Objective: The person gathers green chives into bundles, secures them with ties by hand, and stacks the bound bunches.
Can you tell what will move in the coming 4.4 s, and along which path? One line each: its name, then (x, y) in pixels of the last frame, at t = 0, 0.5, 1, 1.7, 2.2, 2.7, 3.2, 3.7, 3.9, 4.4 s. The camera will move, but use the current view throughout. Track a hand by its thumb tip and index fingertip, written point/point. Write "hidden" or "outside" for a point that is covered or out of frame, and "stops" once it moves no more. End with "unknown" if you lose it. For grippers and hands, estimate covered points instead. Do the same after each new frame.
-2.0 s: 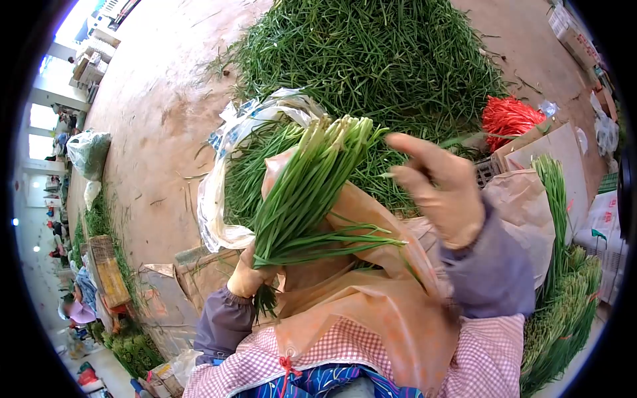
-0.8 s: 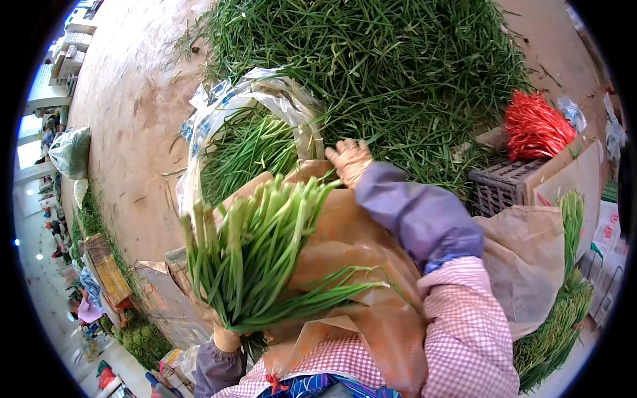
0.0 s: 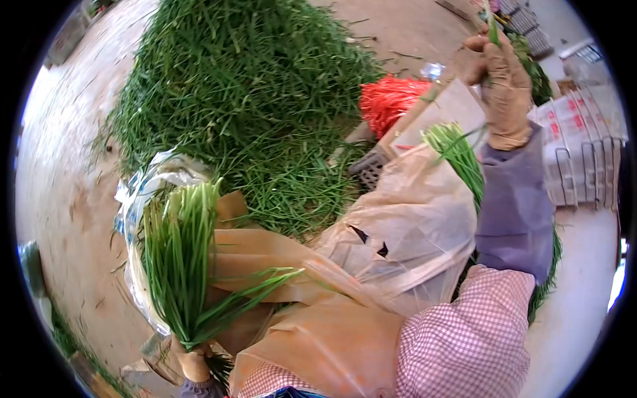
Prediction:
bunch of green chives: (182, 267) (169, 199) (251, 294) (276, 310) (274, 314) (253, 314) (263, 314) (262, 311) stops
left hand: (201, 340)/(188, 322) (150, 287)/(132, 237) (243, 360)/(217, 334) (285, 332)/(278, 263) (270, 316)/(273, 271) (265, 315)/(257, 267) (277, 318)/(265, 270) (243, 289)/(248, 279) stops
right hand: (488, 44)/(468, 42) (345, 275)/(324, 259) (253, 224)/(218, 233) (292, 199)/(237, 233) (352, 170)/(314, 158) (287, 267)/(283, 263) (312, 273)/(277, 247) (280, 268)/(269, 252) (290, 265)/(270, 237) (306, 187)/(301, 198)

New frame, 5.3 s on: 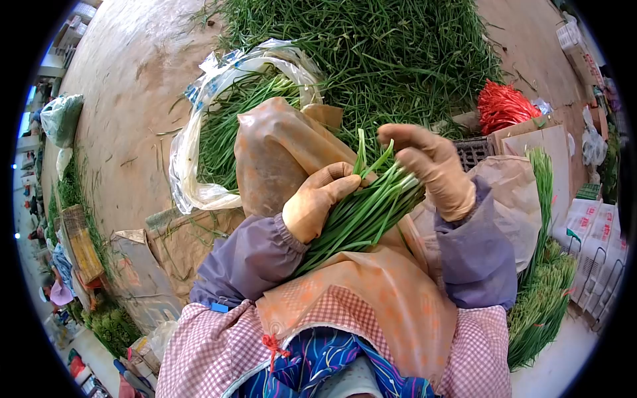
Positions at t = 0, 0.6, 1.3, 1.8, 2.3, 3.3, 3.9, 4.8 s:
bunch of green chives: (356, 214) (353, 213) (332, 230) (444, 138) (485, 151) (478, 168) (482, 191) (484, 202)
left hand: (355, 177)/(364, 175) (371, 177)/(368, 158) (369, 175)/(363, 170) (342, 239)/(342, 242) (515, 196)/(514, 66) (500, 195)/(524, 142) (392, 175)/(392, 170) (417, 215)/(412, 213)
right hand: (398, 155)/(386, 133) (402, 164)/(391, 145) (383, 153)/(384, 122) (546, 102)/(548, 93) (502, 93)/(512, 74) (549, 171)/(550, 155) (579, 223)/(583, 209) (558, 197)/(560, 185)

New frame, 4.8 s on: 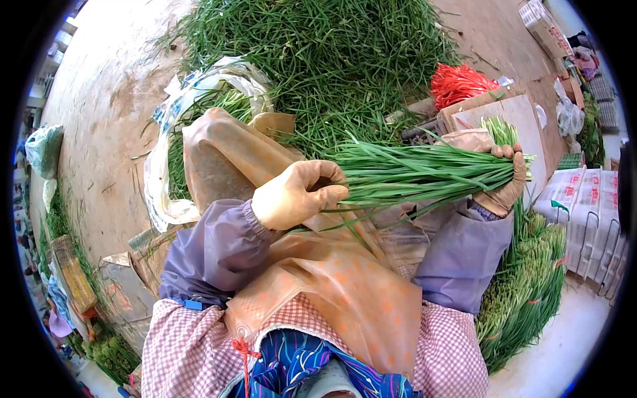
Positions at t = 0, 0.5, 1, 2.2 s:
bunch of green chives: (423, 174) (420, 173) (422, 173) (542, 213)
left hand: (345, 195)/(342, 195) (319, 247)/(312, 247) (373, 170)/(397, 140) (480, 155)/(490, 140)
right hand: (519, 157)/(518, 144) (502, 149)/(504, 143) (493, 145)/(496, 136) (542, 162)/(542, 149)

